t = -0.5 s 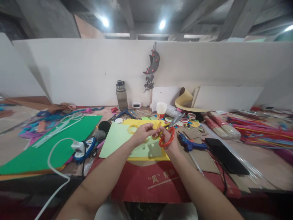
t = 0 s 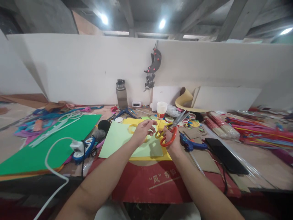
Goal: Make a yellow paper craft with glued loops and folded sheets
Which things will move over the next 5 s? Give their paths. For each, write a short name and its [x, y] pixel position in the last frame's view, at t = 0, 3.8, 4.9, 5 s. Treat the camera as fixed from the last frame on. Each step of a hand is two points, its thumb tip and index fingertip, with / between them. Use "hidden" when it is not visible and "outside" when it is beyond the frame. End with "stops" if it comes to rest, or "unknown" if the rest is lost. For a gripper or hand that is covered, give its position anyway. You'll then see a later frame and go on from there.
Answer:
red and yellow handled scissors: [171, 130] [161, 137] [154, 127] [153, 126]
yellow paper loop: [159, 129] [142, 121] [141, 120] [139, 120]
left hand: [155, 121]/[156, 124] [146, 120]/[143, 119] [141, 117]/[138, 115] [140, 116]/[138, 115]

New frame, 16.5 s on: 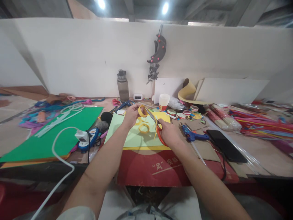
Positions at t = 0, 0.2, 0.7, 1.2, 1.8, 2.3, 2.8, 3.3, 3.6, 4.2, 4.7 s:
red and yellow handled scissors: [157, 123] [156, 122] [157, 123] [157, 123] [157, 121] [157, 121] [157, 122] [157, 122] [157, 122] [157, 122] [162, 120]
right hand: [160, 128]/[158, 123] [159, 127]/[157, 124] [159, 127]/[157, 123] [159, 127]/[158, 124] [159, 126]/[158, 121] [160, 127]/[159, 121] [160, 127]/[159, 122] [158, 126]/[158, 122] [159, 126]/[159, 121] [160, 126]/[158, 122] [159, 121]/[159, 117]

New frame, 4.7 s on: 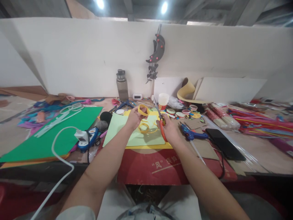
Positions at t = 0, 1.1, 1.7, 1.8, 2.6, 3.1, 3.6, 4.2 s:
right hand: [158, 120]/[159, 117] [154, 123]/[156, 119] [157, 126]/[156, 121] [157, 126]/[156, 121] [155, 125]/[155, 120] [156, 124]/[156, 123] [155, 123]/[155, 120] [156, 125]/[156, 123]

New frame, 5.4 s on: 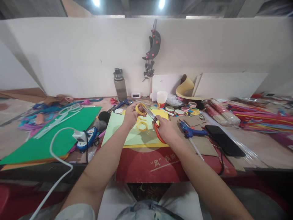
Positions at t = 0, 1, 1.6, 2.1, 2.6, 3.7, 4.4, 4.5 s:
yellow paper loop: [141, 109] [140, 109] [142, 113] [140, 110] [140, 112] [152, 118] [155, 117] [155, 117]
left hand: [146, 106]/[142, 108] [146, 107]/[143, 107] [147, 109]/[145, 109] [145, 110]/[142, 110] [145, 108]/[142, 107] [154, 115]/[151, 119] stops
right hand: [155, 123]/[155, 120] [156, 123]/[155, 120] [156, 123]/[155, 119] [155, 124]/[155, 121] [160, 120]/[162, 119] [156, 117]/[154, 117] [151, 122]/[155, 111] [150, 122]/[155, 112]

